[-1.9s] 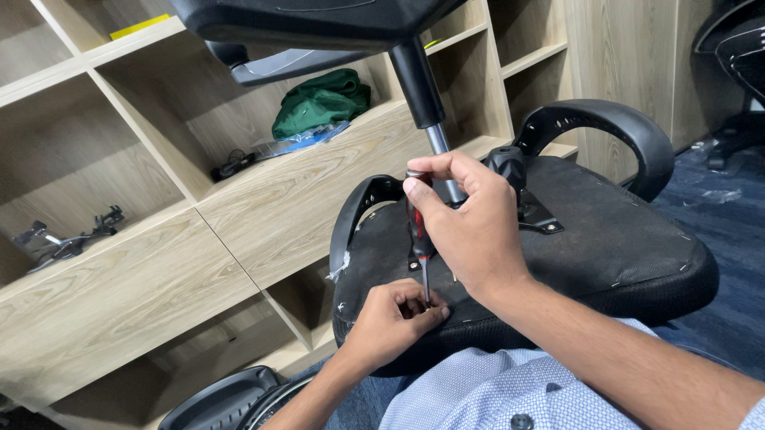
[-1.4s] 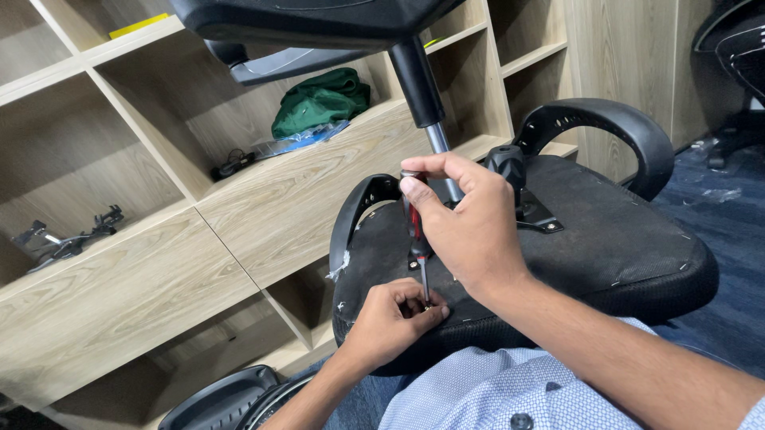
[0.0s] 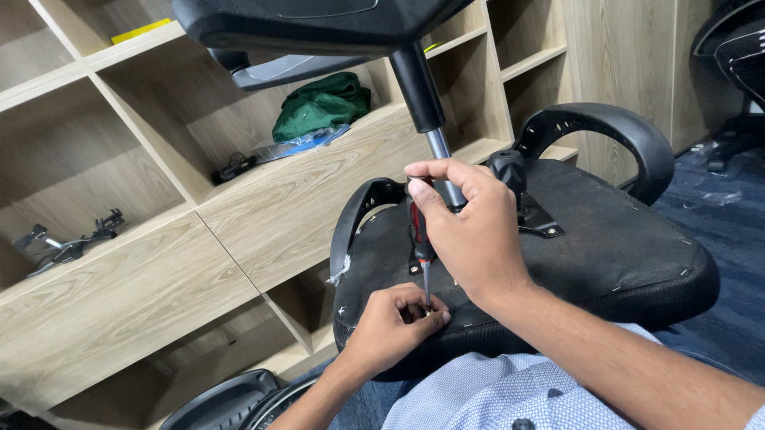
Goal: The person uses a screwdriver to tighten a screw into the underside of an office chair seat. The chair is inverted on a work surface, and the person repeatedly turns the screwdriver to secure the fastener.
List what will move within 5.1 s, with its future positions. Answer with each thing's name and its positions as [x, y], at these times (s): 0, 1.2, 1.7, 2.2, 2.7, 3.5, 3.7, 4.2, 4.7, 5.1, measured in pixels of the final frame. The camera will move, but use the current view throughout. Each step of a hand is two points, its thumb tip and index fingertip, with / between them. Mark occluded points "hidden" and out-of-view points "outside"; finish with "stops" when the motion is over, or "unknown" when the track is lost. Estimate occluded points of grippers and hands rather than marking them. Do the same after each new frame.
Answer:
right hand: [413, 187]/[409, 176] [402, 187]/[418, 182] [401, 191]/[414, 181] [412, 183]/[412, 172] [396, 196]/[408, 182] [408, 190]/[410, 178] [415, 189]/[409, 179] [414, 185]/[413, 167] [404, 191]/[419, 174] [412, 189]/[420, 174]

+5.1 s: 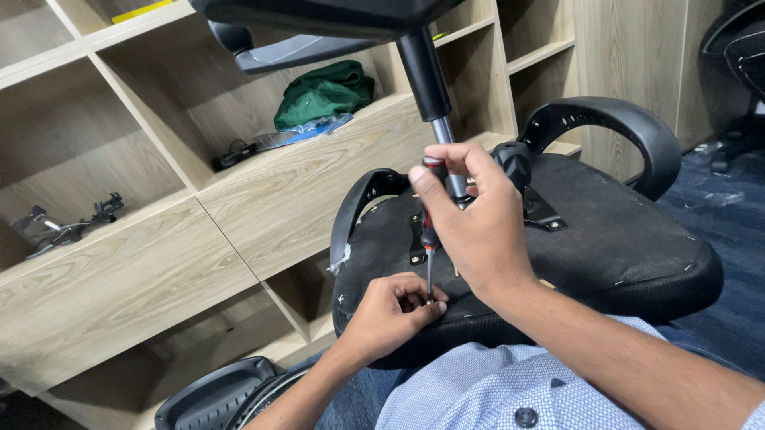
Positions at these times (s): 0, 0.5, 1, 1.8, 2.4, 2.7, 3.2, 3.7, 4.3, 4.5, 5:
right hand: [418, 177]/[425, 163] [429, 175]/[422, 159] [432, 173]/[430, 146] [426, 173]/[425, 159] [424, 183]/[419, 168] [416, 180]/[420, 167] [395, 185]/[414, 168] [409, 176]/[420, 164] [413, 183]/[411, 166] [401, 185]/[418, 173] [398, 186]/[413, 167]

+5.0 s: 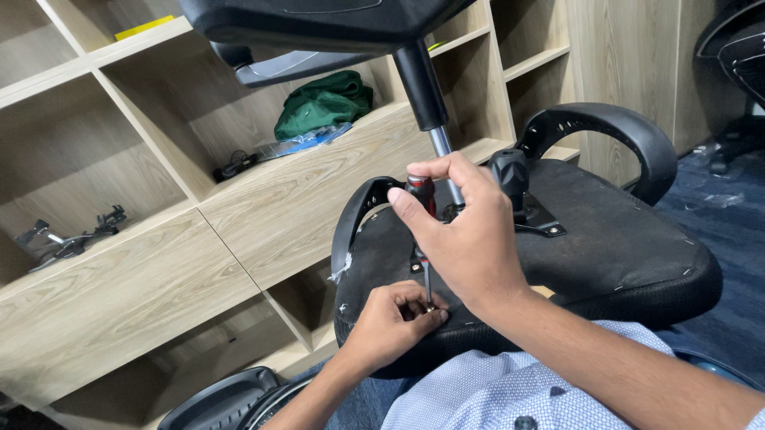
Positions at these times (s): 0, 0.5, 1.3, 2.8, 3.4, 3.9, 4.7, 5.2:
right hand: [395, 194]/[410, 176] [417, 189]/[411, 174] [412, 190]/[415, 167] [402, 200]/[414, 176] [400, 195]/[419, 168] [401, 198]/[415, 168] [405, 194]/[423, 166] [423, 190]/[420, 165]

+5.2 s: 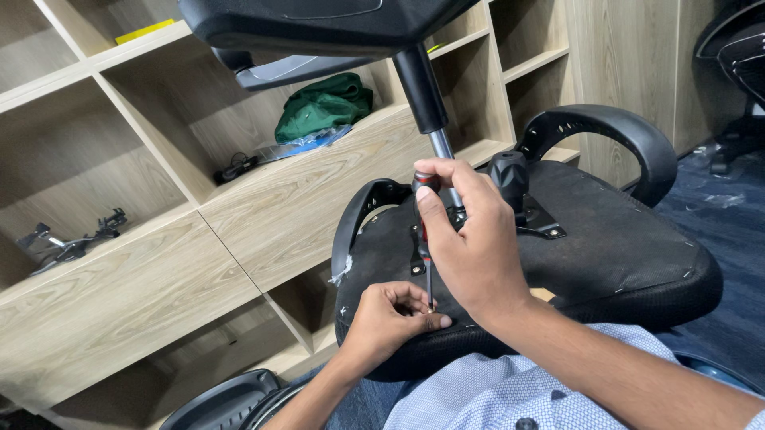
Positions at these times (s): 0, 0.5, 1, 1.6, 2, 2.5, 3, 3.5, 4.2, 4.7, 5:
right hand: [421, 194]/[418, 168] [421, 187]/[416, 168] [411, 187]/[418, 173] [413, 190]/[420, 180] [408, 187]/[420, 173] [424, 180]/[420, 166] [431, 187]/[422, 169] [420, 189]/[413, 165] [419, 185]/[414, 168] [408, 187]/[414, 170] [402, 193]/[400, 178]

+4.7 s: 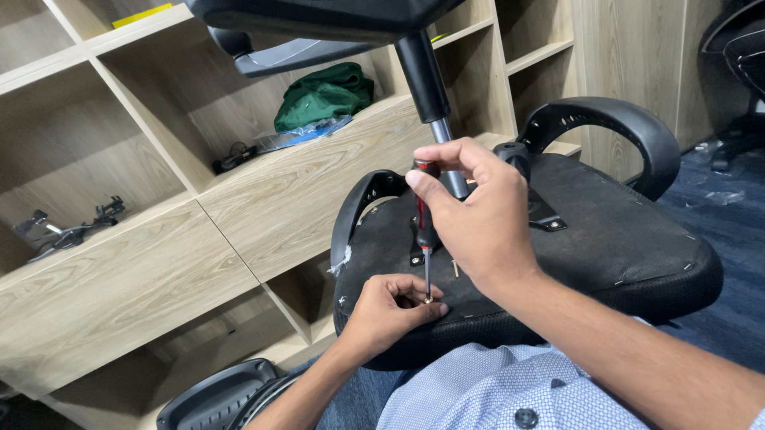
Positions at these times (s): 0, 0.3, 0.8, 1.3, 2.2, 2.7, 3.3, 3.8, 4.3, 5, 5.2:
right hand: [412, 176]/[419, 159] [406, 181]/[404, 167] [417, 177]/[410, 164] [410, 180]/[418, 172] [414, 179]/[408, 165] [404, 179]/[409, 168] [400, 184]/[410, 171] [396, 188]/[408, 167] [407, 179]/[405, 166] [424, 189]/[414, 164] [399, 181]/[422, 168]

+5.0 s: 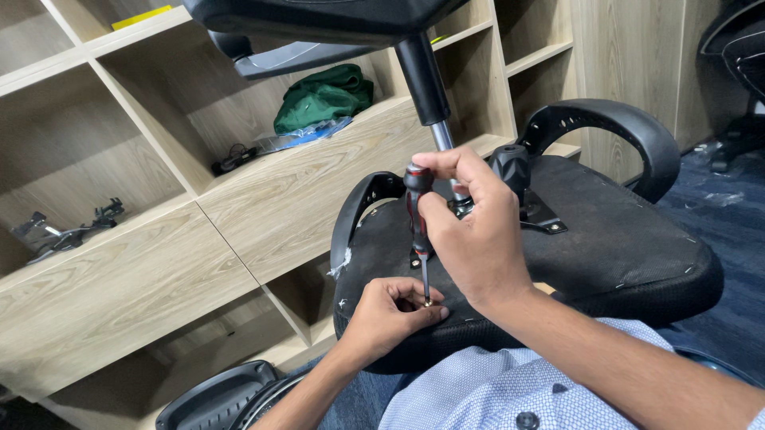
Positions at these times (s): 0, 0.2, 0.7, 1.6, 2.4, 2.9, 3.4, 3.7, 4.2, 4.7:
red and black screwdriver: [421, 227] [424, 228] [420, 226] [426, 226] [426, 228] [439, 217] [477, 180] [487, 179] [488, 195] [486, 209]
left hand: [446, 314]/[443, 308] [445, 314]/[443, 307] [445, 314]/[442, 305] [445, 313]/[443, 306] [442, 315]/[446, 305] [442, 310]/[431, 300] [466, 276]/[461, 267] [487, 264]/[478, 252] [465, 263]/[453, 255] [448, 274]/[454, 268]
right hand: [424, 193]/[414, 168] [399, 185]/[422, 172] [416, 181]/[414, 162] [401, 190]/[423, 162] [407, 191]/[423, 166] [437, 174]/[437, 149] [454, 159]/[466, 133] [466, 164]/[476, 136] [466, 172]/[475, 149] [466, 172]/[474, 147]

